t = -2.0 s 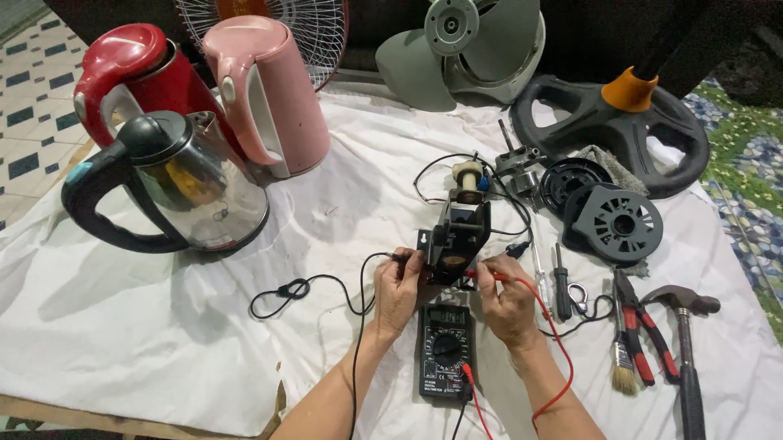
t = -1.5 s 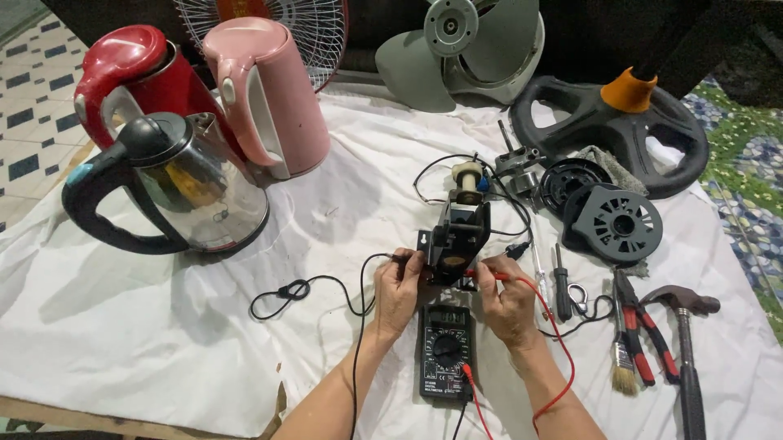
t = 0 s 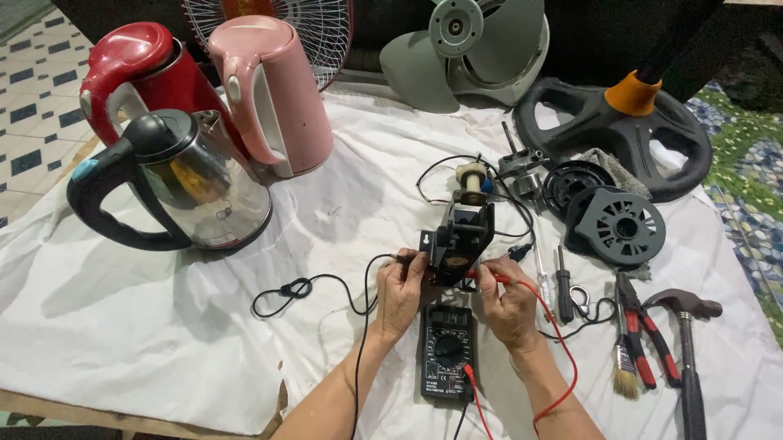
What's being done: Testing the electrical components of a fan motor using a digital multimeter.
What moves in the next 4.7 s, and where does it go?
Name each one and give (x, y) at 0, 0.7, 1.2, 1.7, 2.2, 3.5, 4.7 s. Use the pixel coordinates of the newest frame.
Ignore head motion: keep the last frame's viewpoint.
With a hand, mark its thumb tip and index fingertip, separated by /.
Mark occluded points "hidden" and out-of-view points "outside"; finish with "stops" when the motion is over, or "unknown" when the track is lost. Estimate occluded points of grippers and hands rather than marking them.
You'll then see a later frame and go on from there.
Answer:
red multimeter probe: (492, 277) (498, 272) (491, 274) (487, 272) (489, 270) (497, 268) (530, 259)
left hand: (421, 252)/(427, 265) (411, 251)/(423, 265) (410, 252)/(423, 262) (412, 254)/(422, 261) (411, 255)/(421, 262) (406, 248)/(415, 258) (403, 246)/(412, 257)
right hand: (482, 265)/(476, 273) (496, 271)/(487, 263) (483, 271)/(474, 258) (485, 276)/(477, 263) (487, 273)/(479, 260) (490, 267)/(486, 255) (536, 253)/(518, 255)

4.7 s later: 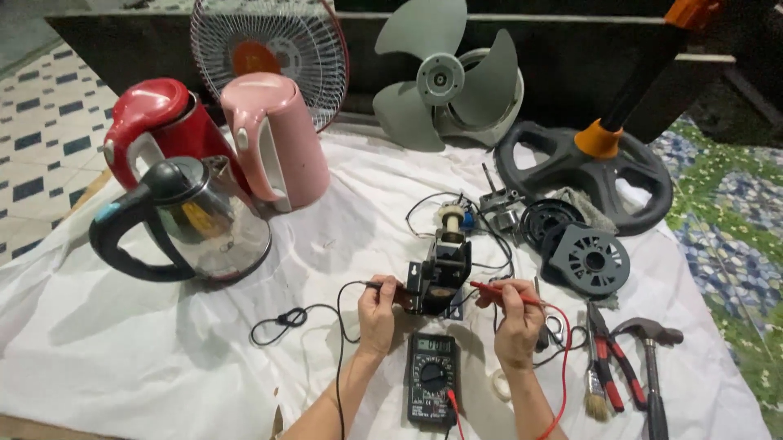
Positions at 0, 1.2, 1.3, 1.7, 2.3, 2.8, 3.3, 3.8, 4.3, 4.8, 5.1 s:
black multimeter probe: (387, 287) (389, 287) (389, 287) (384, 286) (382, 287) (383, 233) (395, 234) stops
red multimeter probe: (504, 292) (502, 293) (502, 292) (502, 291) (503, 289) (521, 253) (507, 268) stops
left hand: (391, 279)/(400, 289) (395, 281)/(403, 289) (395, 279)/(404, 289) (389, 278)/(400, 285) (385, 278)/(397, 287) (380, 216)/(393, 236) (400, 220)/(405, 241) stops
right hand: (509, 287)/(494, 288) (502, 286)/(492, 289) (503, 286)/(492, 289) (504, 287)/(492, 287) (489, 287)/(486, 280) (525, 243)/(498, 248) (504, 261)/(493, 268) (513, 258)/(497, 263) stops

